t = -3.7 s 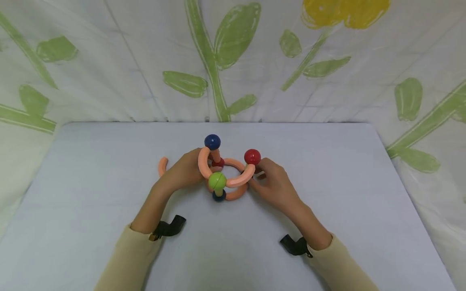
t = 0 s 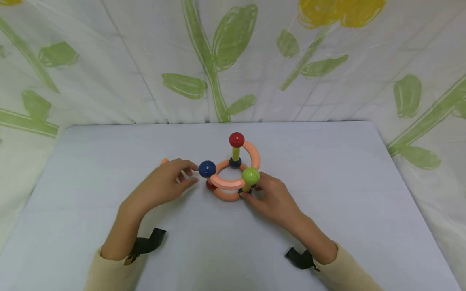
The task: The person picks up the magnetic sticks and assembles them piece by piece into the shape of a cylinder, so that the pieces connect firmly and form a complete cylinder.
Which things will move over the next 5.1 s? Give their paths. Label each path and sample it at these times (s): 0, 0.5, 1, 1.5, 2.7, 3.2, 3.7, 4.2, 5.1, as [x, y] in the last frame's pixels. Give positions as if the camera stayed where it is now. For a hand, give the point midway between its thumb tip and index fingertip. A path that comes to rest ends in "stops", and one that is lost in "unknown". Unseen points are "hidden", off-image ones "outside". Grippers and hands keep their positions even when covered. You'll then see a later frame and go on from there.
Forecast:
curved peach magnetic stick: [163, 163] [164, 167] [171, 167] [173, 167] [211, 142] [215, 143] [213, 144] stops
left hand: [193, 177] [163, 167] [171, 167] [173, 166] [217, 142] [221, 145] [217, 147] stops

